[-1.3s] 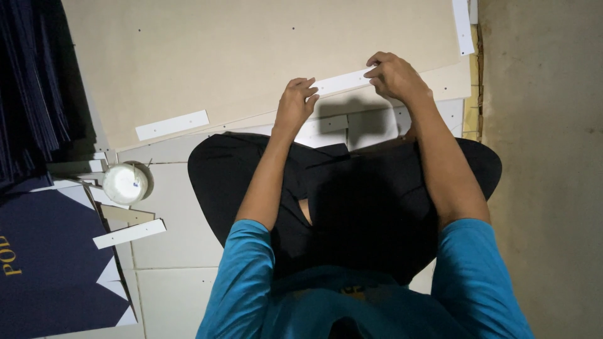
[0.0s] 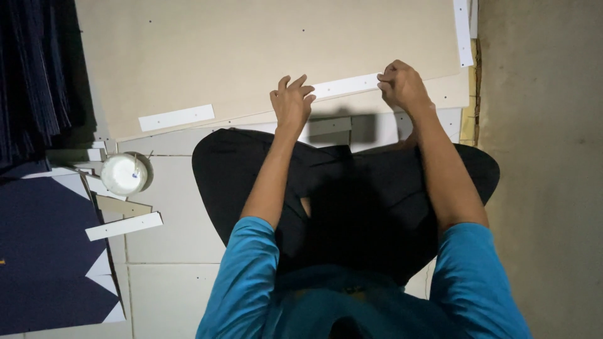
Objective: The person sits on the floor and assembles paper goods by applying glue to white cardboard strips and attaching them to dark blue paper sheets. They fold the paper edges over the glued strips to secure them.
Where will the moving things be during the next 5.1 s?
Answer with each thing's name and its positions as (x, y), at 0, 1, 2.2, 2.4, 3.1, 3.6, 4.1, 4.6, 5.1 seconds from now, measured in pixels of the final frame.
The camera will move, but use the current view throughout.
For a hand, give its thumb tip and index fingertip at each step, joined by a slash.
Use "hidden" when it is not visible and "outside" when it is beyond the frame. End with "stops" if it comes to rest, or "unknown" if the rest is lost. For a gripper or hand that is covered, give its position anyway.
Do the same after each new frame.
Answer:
right hand: (382, 84)/(379, 82) (322, 93)/(317, 92) (375, 85)/(375, 74) (374, 87)/(371, 76) (335, 100)/(328, 91) (338, 100)/(326, 99) (393, 98)/(395, 89) (382, 97)/(375, 81) (344, 100)/(328, 87)

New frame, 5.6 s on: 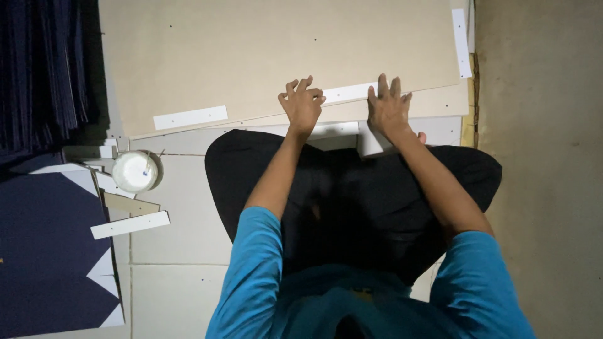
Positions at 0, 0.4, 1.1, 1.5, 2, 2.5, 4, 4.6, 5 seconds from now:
left hand: (323, 99)/(321, 98) (326, 100)/(324, 94) (317, 111)/(326, 90) (320, 120)/(335, 100) (330, 123)/(343, 100) (341, 119)/(341, 99) (293, 145)/(282, 125) (235, 122)/(221, 125) (227, 117)/(215, 123)
right hand: (372, 107)/(368, 91) (343, 112)/(326, 96) (357, 114)/(350, 90) (370, 116)/(363, 90) (364, 121)/(352, 95) (377, 116)/(376, 89) (262, 129)/(278, 128) (267, 123)/(266, 106) (274, 117)/(274, 106)

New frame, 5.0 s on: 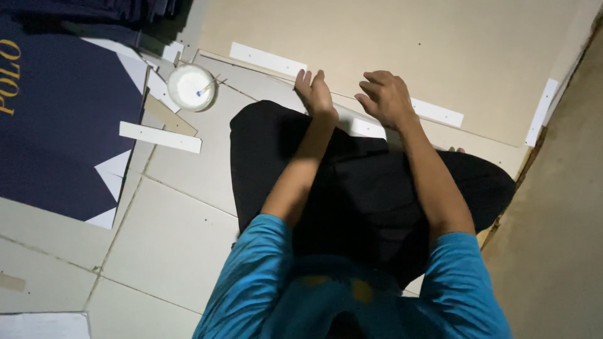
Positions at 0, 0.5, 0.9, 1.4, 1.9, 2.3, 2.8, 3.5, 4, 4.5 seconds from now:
white cardboard strip with holes: (269, 60) (269, 60) (269, 60) (269, 60) (275, 48) (278, 52) (302, 70) (307, 76) stops
large beige paper sheet: (384, 49) (384, 49) (384, 49) (388, 42) (393, 36) (394, 38) (404, 46) (410, 51) (409, 50) (405, 50)
left hand: (319, 73)/(299, 73) (323, 73)/(305, 75) (323, 74)/(304, 77) (321, 75)/(299, 80) (309, 56)/(291, 61) (311, 65)/(297, 65) (344, 84)/(324, 74) (320, 64)/(309, 61) (319, 66)/(307, 62) (313, 61)/(301, 60)
right hand: (356, 96)/(360, 84) (354, 95)/(351, 85) (353, 93)/(354, 83) (363, 88)/(358, 81) (376, 86)/(369, 78) (361, 95)/(363, 80) (347, 91)/(344, 78) (349, 87)/(346, 84) (350, 96)/(348, 87) (346, 96)/(360, 66)

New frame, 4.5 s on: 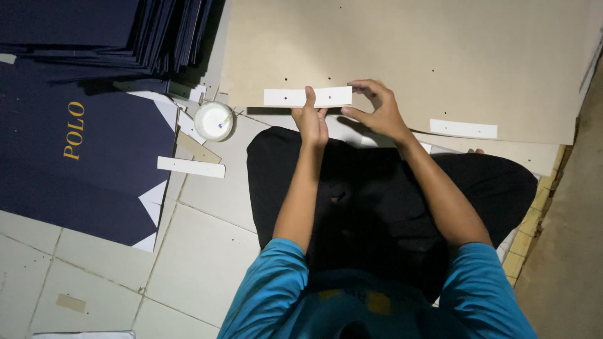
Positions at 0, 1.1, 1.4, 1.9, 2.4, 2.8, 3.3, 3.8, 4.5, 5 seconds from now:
white cardboard strip with holes: (307, 97) (311, 94) (313, 95) (320, 95) (312, 94) (279, 94) stops
large beige paper sheet: (403, 62) (403, 62) (403, 61) (406, 63) (404, 62) (393, 47) stops
small glue brush: (228, 117) (228, 117) (228, 117) (228, 117) (228, 117) (228, 117) (228, 117) (224, 110) (220, 108) (220, 103)
left hand: (309, 85)/(300, 85) (314, 80)/(307, 80) (316, 83)/(308, 82) (324, 85)/(318, 84) (317, 79)/(307, 83) (277, 89)/(254, 103) (215, 125)/(186, 108) (219, 134)/(173, 123) (224, 135)/(185, 125) (218, 136)/(168, 124)
right hand: (341, 112)/(350, 83) (347, 97)/(353, 84) (346, 100)/(351, 85) (346, 100)/(352, 86) (345, 100)/(350, 88) (346, 104)/(345, 93) (301, 114)/(297, 107) (211, 116)/(208, 107) (197, 108)/(199, 105) (203, 103)/(199, 97)

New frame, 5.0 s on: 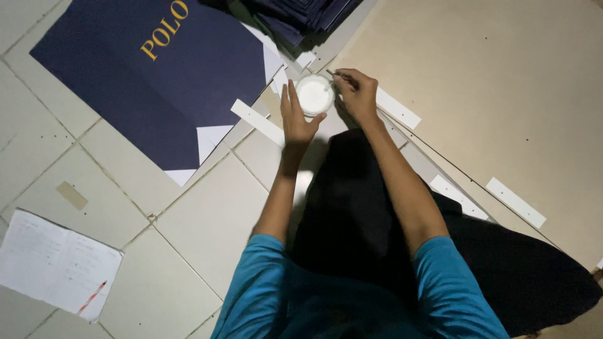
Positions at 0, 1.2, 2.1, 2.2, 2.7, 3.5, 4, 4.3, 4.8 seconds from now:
small glue brush: (337, 83) (472, 124) (431, 117) (430, 115) (421, 115) (446, 103) (343, 93) stops
left hand: (326, 114)/(290, 78) (428, 128)/(416, 113) (403, 107)/(400, 107) (402, 108)/(400, 106) (403, 106)/(401, 107) (415, 110)/(406, 116) (394, 107)/(399, 104) (395, 111)/(405, 105) (389, 104)/(397, 106)
right hand: (335, 77)/(335, 69) (501, 119)/(499, 121) (452, 113)/(452, 110) (453, 111)/(453, 109) (443, 111)/(445, 109) (475, 103)/(476, 103) (343, 91)/(348, 79) (416, 78)/(418, 73) (405, 110)/(418, 111)

